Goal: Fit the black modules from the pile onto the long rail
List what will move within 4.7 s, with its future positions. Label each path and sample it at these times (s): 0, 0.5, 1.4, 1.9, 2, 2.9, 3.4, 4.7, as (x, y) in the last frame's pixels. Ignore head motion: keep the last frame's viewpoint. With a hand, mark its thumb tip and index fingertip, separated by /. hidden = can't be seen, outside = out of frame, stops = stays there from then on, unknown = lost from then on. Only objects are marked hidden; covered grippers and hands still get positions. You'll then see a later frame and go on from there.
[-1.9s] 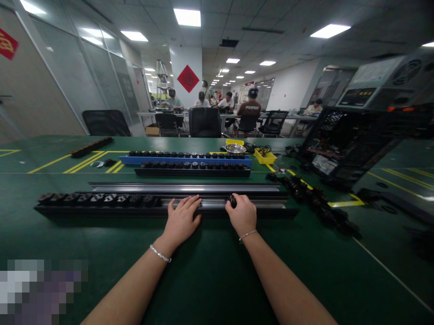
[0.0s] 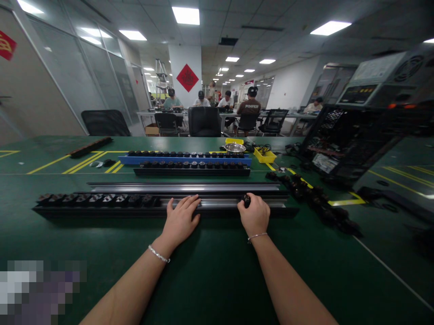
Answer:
black socket module: (247, 200) (250, 200) (256, 200) (260, 200) (261, 200) (268, 200) (272, 200) (279, 200)
right hand: (244, 201)/(246, 196) (247, 201)/(249, 196) (253, 201)/(255, 195) (256, 202)/(261, 194) (257, 202)/(262, 194) (263, 202)/(269, 196) (268, 202)/(274, 196) (274, 202)/(281, 197)

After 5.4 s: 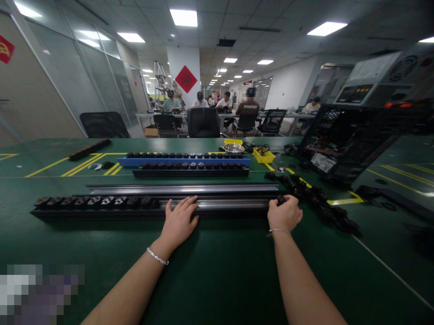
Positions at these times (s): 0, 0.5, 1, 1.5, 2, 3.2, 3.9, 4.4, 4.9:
black socket module: (281, 200) (285, 201) (288, 200) (293, 200) (318, 205) hidden hidden hidden hidden
black socket module: (146, 201) (146, 201) (146, 201) (146, 201) (146, 201) (149, 200) (153, 200) (157, 200) (160, 201)
left hand: (196, 216)/(200, 208) (196, 216)/(199, 209) (195, 216)/(199, 210) (196, 216)/(199, 210) (195, 216)/(199, 210) (154, 202)/(144, 202) (159, 201)/(151, 197) (163, 202)/(155, 200) (165, 202)/(158, 199)
right hand: (277, 202)/(284, 197) (280, 201)/(287, 198) (283, 201)/(290, 198) (289, 201)/(296, 198) (311, 205)/(318, 198) (268, 202)/(265, 194) stops

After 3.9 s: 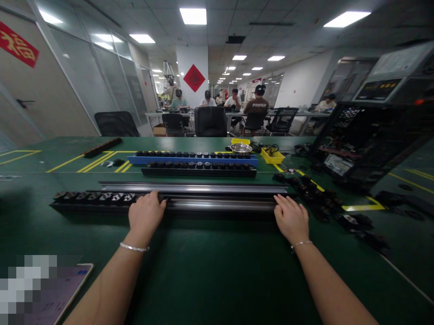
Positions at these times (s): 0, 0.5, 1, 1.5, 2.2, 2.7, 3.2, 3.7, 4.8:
black socket module: (160, 198) (164, 198) (166, 199) (171, 199) (175, 199) (179, 199) (181, 199) (184, 198) (191, 199)
left hand: (165, 200)/(158, 195) (170, 201)/(162, 198) (171, 200)/(164, 197) (175, 201)/(168, 197) (179, 201)/(172, 195) (181, 201)/(174, 195) (183, 202)/(178, 195) (185, 203)/(180, 196) (192, 204)/(189, 197)

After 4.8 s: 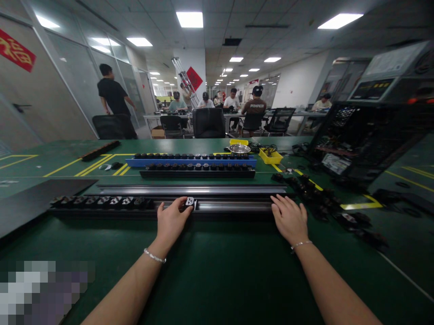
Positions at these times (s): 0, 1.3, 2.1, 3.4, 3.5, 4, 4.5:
black socket module: (190, 201) (195, 201) (199, 203) (207, 202) (208, 203) (211, 203) (216, 203)
left hand: (191, 206)/(187, 199) (193, 209)/(193, 198) (198, 213)/(198, 200) (200, 220)/(204, 199) (199, 220)/(203, 199) (199, 220)/(201, 202) (198, 220)/(202, 203)
right hand: (275, 204)/(271, 197) (263, 210)/(260, 199) (260, 211)/(257, 200) (204, 208)/(209, 199) (204, 208)/(207, 199) (208, 206)/(211, 198) (213, 206)/(216, 199)

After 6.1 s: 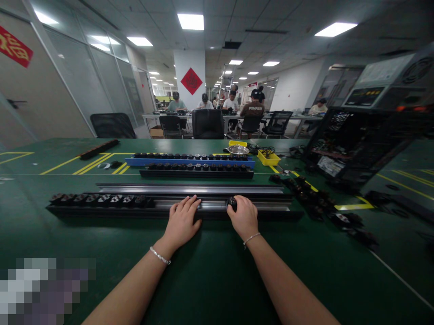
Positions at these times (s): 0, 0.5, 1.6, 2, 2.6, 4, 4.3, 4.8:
black socket module: (233, 203) (238, 204) (247, 204) (250, 204) (258, 204) (272, 205) (274, 206) (275, 206)
right hand: (231, 205)/(232, 198) (237, 205)/(237, 199) (246, 205)/(247, 199) (250, 205)/(250, 199) (256, 205)/(256, 199) (270, 205)/(270, 199) (273, 206)/(272, 200) (272, 206)/(274, 201)

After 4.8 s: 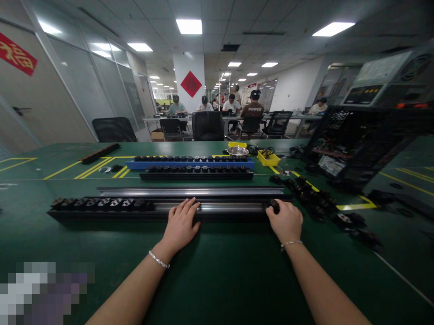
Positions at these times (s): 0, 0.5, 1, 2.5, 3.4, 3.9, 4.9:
black socket module: (275, 207) (281, 207) (288, 207) (323, 210) (335, 222) hidden hidden
left hand: (197, 222)/(200, 204) (196, 221)/(200, 204) (196, 221)/(200, 204) (196, 222)/(200, 205) (153, 199)/(144, 193) (146, 203)/(138, 204) (152, 204)/(143, 203)
right hand: (272, 207)/(274, 202) (278, 206)/(281, 202) (285, 206)/(288, 202) (318, 209)/(323, 207) (330, 220)/(338, 218) (271, 216)/(271, 208) (270, 216)/(271, 212)

